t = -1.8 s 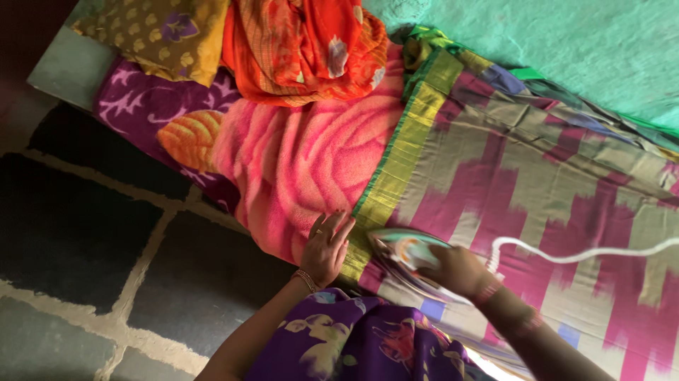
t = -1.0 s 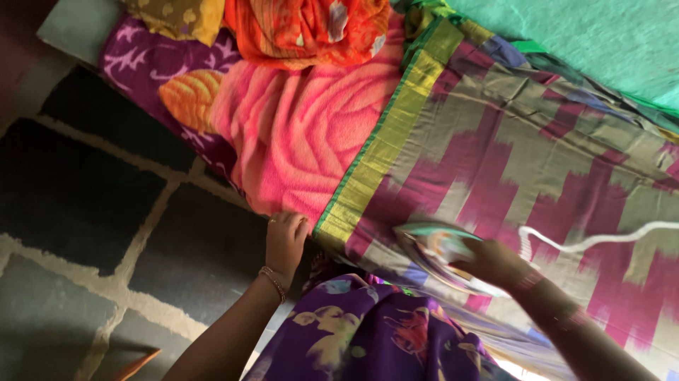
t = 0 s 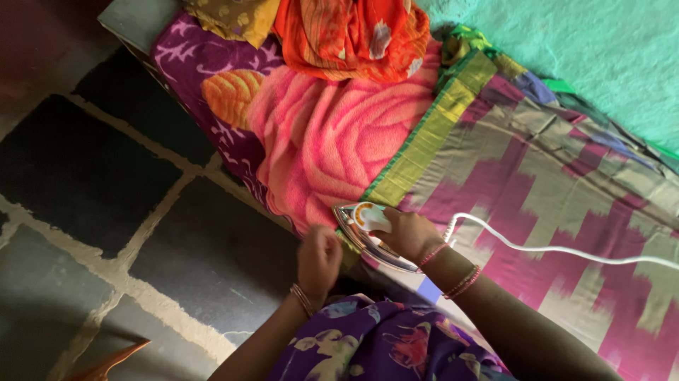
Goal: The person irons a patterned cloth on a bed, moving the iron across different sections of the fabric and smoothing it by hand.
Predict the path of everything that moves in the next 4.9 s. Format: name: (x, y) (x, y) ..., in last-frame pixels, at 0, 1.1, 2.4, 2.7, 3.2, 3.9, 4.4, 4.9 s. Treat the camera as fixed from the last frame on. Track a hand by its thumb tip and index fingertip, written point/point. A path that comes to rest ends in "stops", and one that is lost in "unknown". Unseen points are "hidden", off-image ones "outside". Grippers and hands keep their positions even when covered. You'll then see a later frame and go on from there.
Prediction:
white corded iron: (380, 235) (448, 146) (523, 204) (504, 159) (482, 115) (489, 130) (487, 148) (482, 101)
magenta and grey patterned sari with gold border: (536, 201) (565, 203) (612, 212) (602, 208) (595, 177) (622, 174) stops
left hand: (331, 237)/(325, 234) (366, 275)/(385, 255) (452, 122)/(437, 117) (468, 91)/(459, 83) (457, 68)/(457, 62) (404, 207)/(419, 187) (380, 217)/(394, 196) (385, 208)/(395, 194)
right hand: (371, 233)/(385, 215) (444, 128)/(459, 126) (529, 182)/(546, 181) (508, 142)/(521, 140) (482, 95)/(498, 92) (488, 108)/(497, 112) (498, 123)/(502, 123) (488, 65)/(496, 79)

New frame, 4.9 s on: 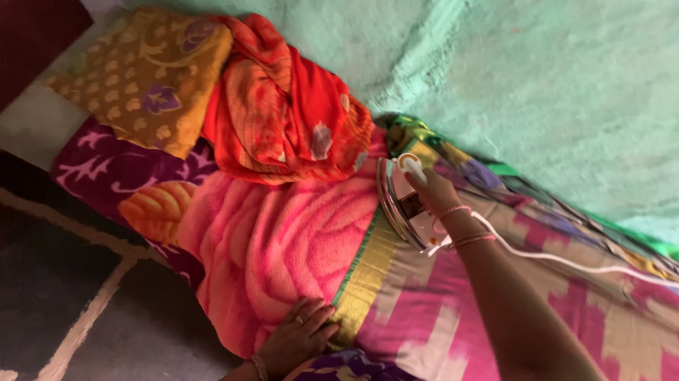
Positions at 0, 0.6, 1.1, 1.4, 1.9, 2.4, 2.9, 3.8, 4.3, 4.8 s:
white corded iron: (410, 204) (501, 359) (464, 281) (431, 230) (414, 229) (403, 210) (410, 265) (390, 275) (388, 253) (375, 342)
magenta and grey patterned sari with gold border: (546, 277) (546, 277) (534, 262) (539, 271) (539, 271) (515, 265) (525, 290) (507, 289) (502, 292) (509, 306)
left hand: (326, 342)/(335, 323) (391, 317)/(400, 300) (403, 215)/(411, 190) (373, 206)/(372, 179) (301, 334)/(299, 323) (314, 326)/(302, 323) (332, 334)/(322, 330) (315, 351)/(307, 348) (309, 349)/(305, 343) (296, 338)/(295, 331)
right hand: (409, 172)/(420, 180) (519, 354)/(528, 344) (475, 259)/(479, 260) (434, 204)/(442, 202) (413, 198)/(421, 209) (403, 179)/(413, 191) (413, 234)/(420, 241) (391, 248)/(396, 251) (384, 224)/(393, 240) (365, 323)/(376, 307)

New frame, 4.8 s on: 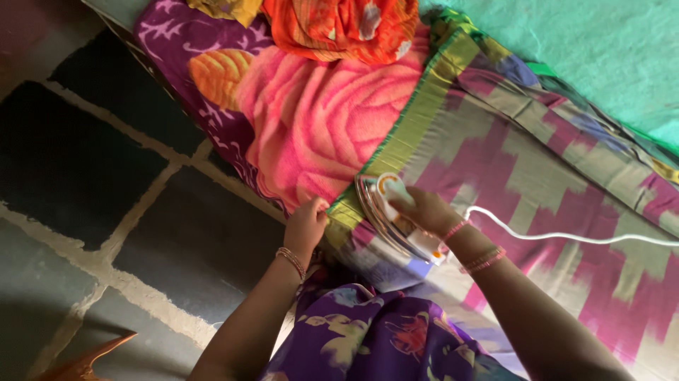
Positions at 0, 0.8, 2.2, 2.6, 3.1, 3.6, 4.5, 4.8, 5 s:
white corded iron: (397, 220) (505, 293) (421, 145) (444, 109) (455, 122) (472, 238) (449, 152) (440, 168) (445, 133)
magenta and grey patterned sari with gold border: (536, 196) (523, 193) (563, 207) stops
left hand: (325, 210)/(325, 204) (338, 191)/(334, 193) (372, 225)/(386, 209) (359, 217)/(373, 194) (359, 211)/(369, 196) (351, 216)/(365, 200) (354, 212)/(366, 198) (354, 219)/(368, 208) (354, 222)/(365, 207)
right hand: (390, 198)/(402, 193) (504, 289)/(511, 277) (414, 128)/(431, 122) (442, 86)/(454, 87) (453, 106)/(463, 107) (475, 243)/(490, 236) (449, 122)/(454, 138) (447, 140)/(452, 153) (449, 101)/(458, 115)

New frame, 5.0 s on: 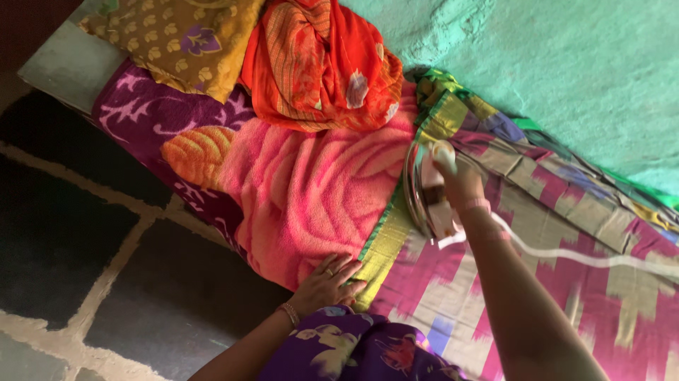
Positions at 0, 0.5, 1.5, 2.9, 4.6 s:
white corded iron: (434, 192) (431, 239) (589, 369) (659, 360) outside
left hand: (355, 301)/(364, 283) (345, 304)/(351, 294) (457, 287)/(459, 271) (434, 253)/(437, 227) (483, 250)/(484, 230)
right hand: (435, 162)/(444, 171) (433, 219)/(422, 208) (595, 354)/(596, 351) (674, 342)/(678, 345) outside

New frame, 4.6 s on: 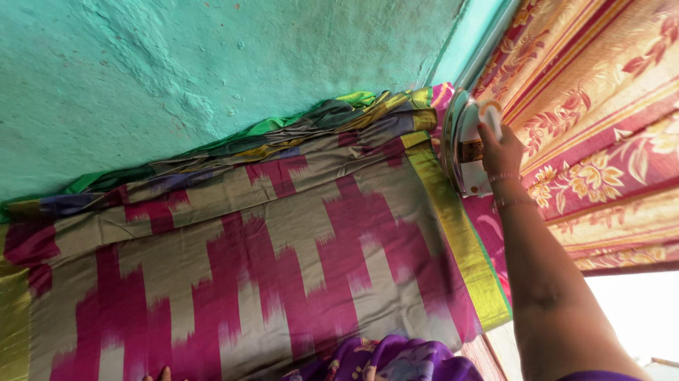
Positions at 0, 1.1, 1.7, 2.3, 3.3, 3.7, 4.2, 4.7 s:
white corded iron: (471, 146) (492, 214) stops
magenta and grey patterned sari with gold border: (255, 259) (255, 259) (270, 288) (255, 302) (263, 298) (260, 297) (270, 297) (259, 301)
left hand: (189, 357)/(166, 344) outside/(139, 380) outside outside outside outside outside outside
right hand: (478, 126)/(489, 134) (513, 249)/(529, 238) (476, 272)/(486, 278) (501, 300)/(506, 304) (514, 301)/(518, 311) (523, 318)/(521, 319) (519, 324)/(517, 323) (512, 332)/(506, 300)

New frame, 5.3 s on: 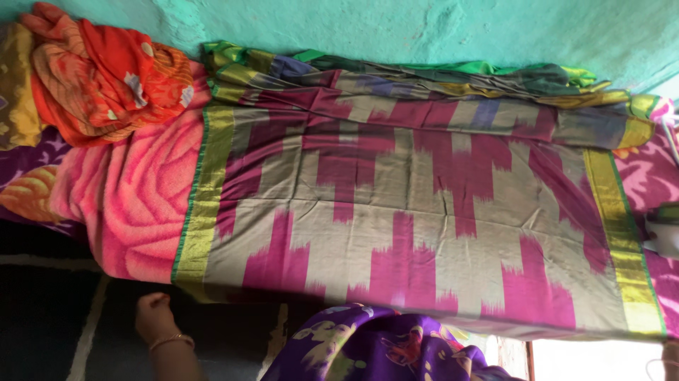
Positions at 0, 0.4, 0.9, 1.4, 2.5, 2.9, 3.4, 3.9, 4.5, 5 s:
magenta and grey patterned sari with gold border: (414, 203) (418, 200) (411, 182) (400, 181) (402, 175) (411, 173) (416, 176) (407, 185) (410, 177) (397, 174)
left hand: (168, 293)/(162, 292) (313, 229)/(309, 218) (300, 168)/(297, 149) (257, 120)/(258, 107) (226, 124)/(229, 111) (223, 99)/(201, 81) (229, 111)/(204, 105) (232, 115)/(219, 117) (208, 200)/(201, 201) (205, 265)/(193, 271)
right hand: (631, 324)/(647, 322) (484, 261)/(491, 241) (428, 244)/(429, 220) (428, 246)/(430, 229) (430, 241)/(429, 223) (435, 239)/(435, 219) (438, 230)/(439, 215) (444, 243)/(444, 227) (445, 235)/(443, 215) (446, 233)/(446, 213)

